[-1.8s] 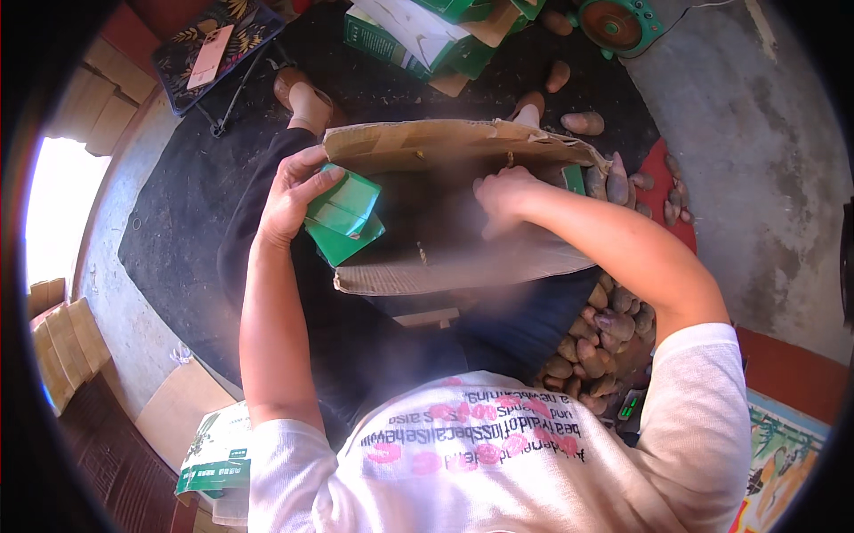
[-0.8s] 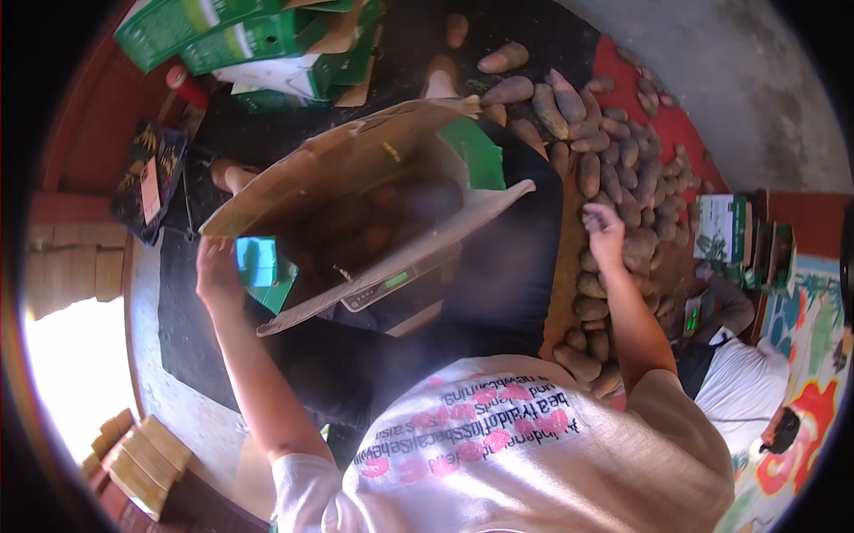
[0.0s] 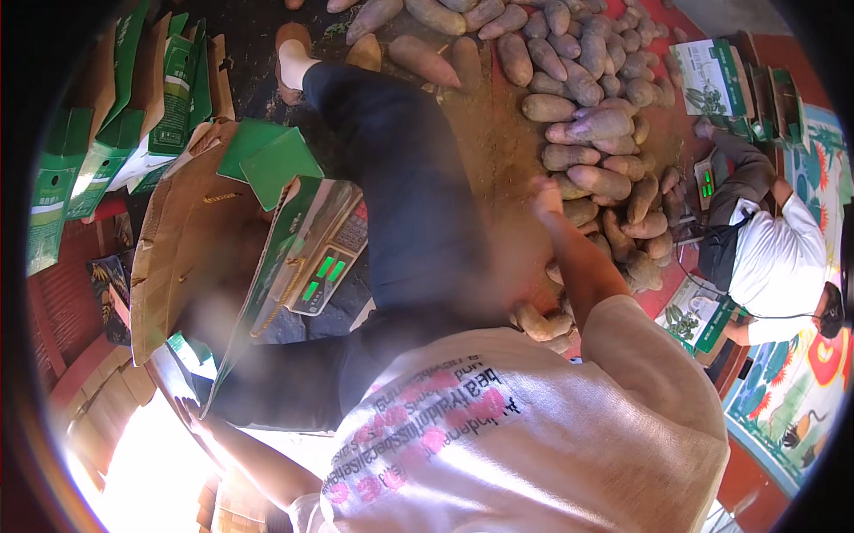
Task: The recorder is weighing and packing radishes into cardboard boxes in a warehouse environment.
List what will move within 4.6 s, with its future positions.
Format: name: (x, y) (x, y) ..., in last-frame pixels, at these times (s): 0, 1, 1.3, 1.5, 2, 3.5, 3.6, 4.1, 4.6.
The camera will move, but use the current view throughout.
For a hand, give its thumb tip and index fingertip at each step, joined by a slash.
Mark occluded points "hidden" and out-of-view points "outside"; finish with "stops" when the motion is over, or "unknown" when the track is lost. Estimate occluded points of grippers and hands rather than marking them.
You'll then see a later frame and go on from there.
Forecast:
green and white cardboard box: (240, 253) (240, 253) (240, 253) (241, 256) (251, 269) (240, 275) stops
long purplish radish: hidden (579, 179) (588, 143) (592, 74) (199, 252) (281, 253) stops
left hand: (179, 387)/(172, 383) (153, 420)/(139, 406) (209, 382)/(192, 363) (231, 377)/(216, 371) (251, 399)/(238, 383) (167, 413)/(159, 384) (156, 440)/(145, 408) (138, 427)/(122, 406) (136, 444)/(117, 432)
right hand: (528, 195)/(535, 176) (573, 196)/(589, 173) (569, 156)/(595, 144) (561, 86)/(577, 68) (190, 352)/(135, 295) (497, 198)/(497, 190) (494, 216)/(494, 210) (521, 230)/(523, 224) (561, 203)/(563, 211)

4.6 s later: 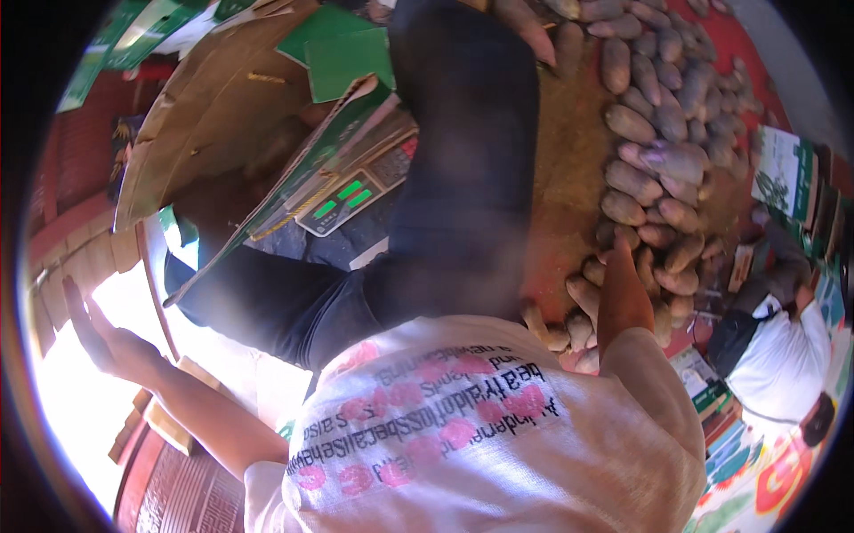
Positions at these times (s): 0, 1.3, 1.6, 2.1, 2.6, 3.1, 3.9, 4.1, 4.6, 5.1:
green and white cardboard box: (260, 153) (260, 153) (260, 153) (251, 172) (262, 169) (265, 139) stops
plump brownish radish: hidden (594, 229) (681, 124) (223, 153) (292, 118) (307, 91) stops
left hand: (83, 298)/(71, 280) (117, 288)/(102, 276) (144, 287)/(134, 263) (198, 285)/(181, 276) (198, 286)/(186, 280) (196, 281)/(184, 270) (142, 263)/(137, 234) (146, 258)/(138, 227) (154, 239)/(152, 212) (140, 245)/(149, 217)
right hand: (615, 223)/(613, 232) (585, 222)/(608, 215) (676, 113)/(701, 100) (214, 178)/(180, 127) (299, 109)/(284, 98) outside (555, 208)/(554, 196) (553, 191)/(547, 184) (534, 222)/(534, 215) (517, 216)/(518, 209)

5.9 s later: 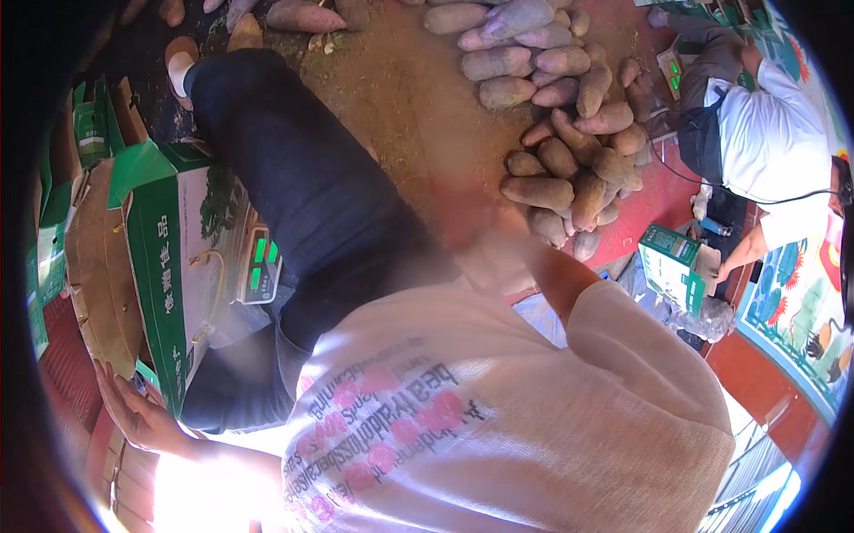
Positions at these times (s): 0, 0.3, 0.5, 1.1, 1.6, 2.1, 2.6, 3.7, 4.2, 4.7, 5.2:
green and white cardboard box: (160, 273) (160, 273) (160, 273) (160, 273) (160, 273) (161, 278) (162, 282) (150, 269) (150, 269) (153, 280) (122, 356)
pinkish brown radish: (536, 192) (530, 192) (526, 195) (476, 191) (395, 168) (79, 145) (137, 334) (117, 365) hidden hidden hidden
left hand: (114, 379)/(100, 361) (114, 381)/(101, 363) (114, 382)/(101, 365) (117, 378)/(102, 363) (145, 381)/(138, 372) (173, 398)/(164, 404) (173, 394)/(164, 401) (138, 423)/(119, 415) unknown
right hand: (490, 219)/(492, 209) (551, 194)/(544, 173) (548, 202)/(544, 176) (495, 260)/(504, 225) (492, 242)/(474, 215) unknown

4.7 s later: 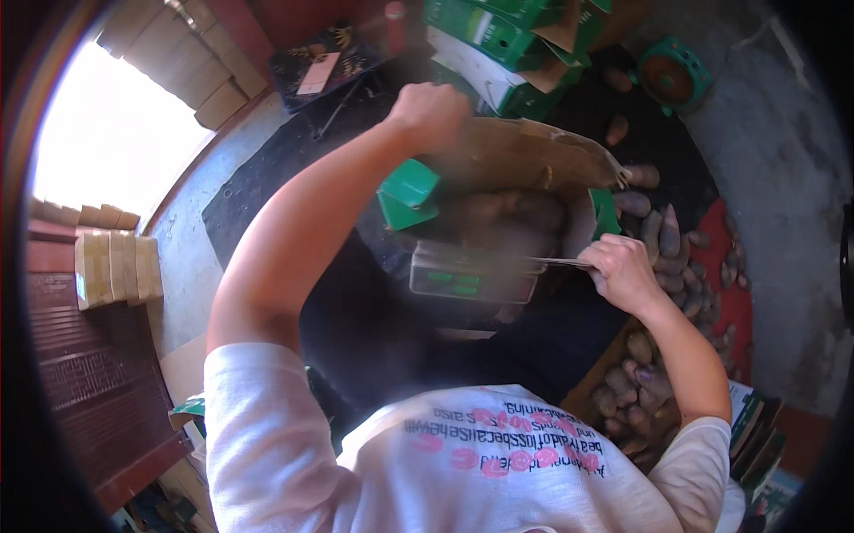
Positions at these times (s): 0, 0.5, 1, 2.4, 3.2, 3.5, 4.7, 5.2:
green and white cardboard box: (494, 207) (415, 141) (223, 223) hidden hidden hidden hidden hidden
green and white cardboard box: hidden outside outside outside outside outside (444, 146) (489, 183)
left hand: (457, 136)/(451, 122) (336, 94)/(332, 74) (137, 223)/(138, 220) (285, 51)/(272, 12) (337, 50)/(332, 18) (309, 45)/(304, 16) (323, 89)/(313, 70) (381, 200)/(387, 192)
right hand: (594, 267)/(592, 266) (526, 148)/(512, 150) (263, 211)/(261, 213) (575, 24)/(578, 26) outside outside (561, 113)/(546, 96) (596, 243)/(597, 231)

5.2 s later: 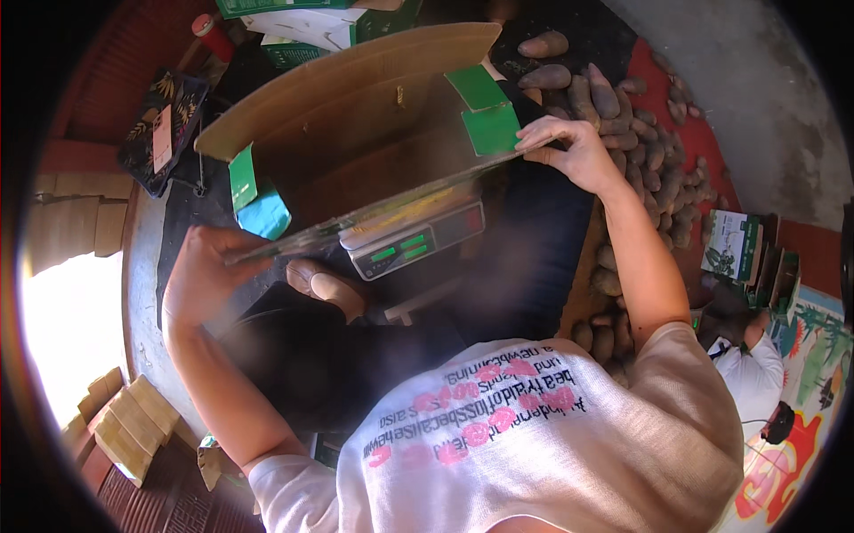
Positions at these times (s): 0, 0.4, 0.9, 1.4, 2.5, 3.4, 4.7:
green and white cardboard box: (367, 153) (397, 158) (406, 164) (411, 164) (423, 156) stops
left hand: (260, 262)/(262, 246) (286, 287)/(295, 259) (286, 292)/(301, 256) (285, 304)/(296, 253) (173, 115)/(178, 98) (141, 107)/(161, 92) (235, 92)/(248, 96)
right hand: (527, 158)/(522, 146) (547, 173)/(539, 164) (550, 174)/(542, 165) (549, 174)/(544, 163) (563, 216)/(562, 209) (521, 112)/(509, 100) (536, 156)/(543, 149)

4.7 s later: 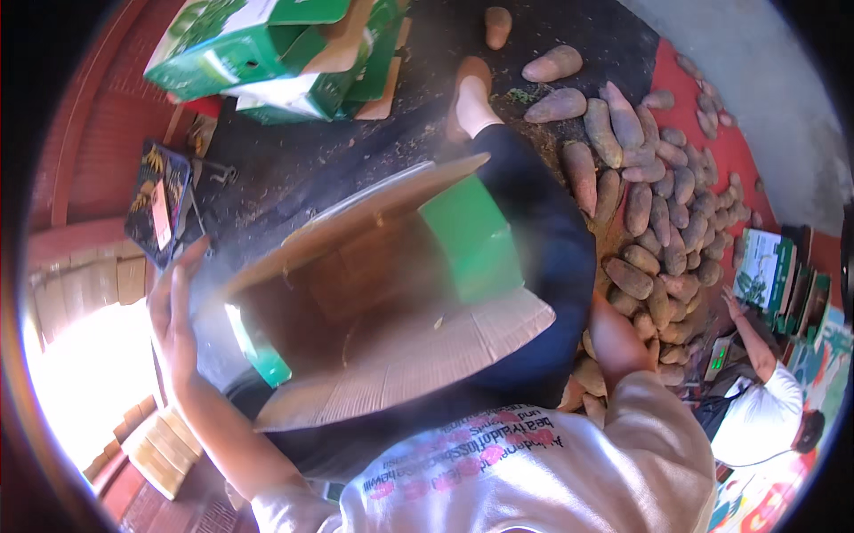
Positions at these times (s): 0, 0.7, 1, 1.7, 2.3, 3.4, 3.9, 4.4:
green and white cardboard box: (380, 293) (356, 292) (356, 290) (373, 301) (374, 286) (380, 294) stops
yellowish tapered radish: hidden (681, 252) (341, 335) hidden hidden (366, 291) stops
reddish tapered radish: (580, 176) hidden hidden hidden hidden (585, 161) (564, 160) (602, 224)
left hand: (176, 267)/(196, 247) (227, 294)/(220, 271) (234, 290)/(231, 272) (234, 295)/(233, 280) (237, 295)/(235, 281) (148, 270)/(173, 242) (150, 262)/(174, 240) (193, 291)/(195, 262)
right hand: (548, 208)/(558, 198) (708, 311)/(709, 221) (386, 363)/(362, 265) (395, 291)/(366, 261) (498, 245)/(457, 155) (578, 176)/(602, 164) (560, 182)/(589, 160) (603, 239)/(617, 221)

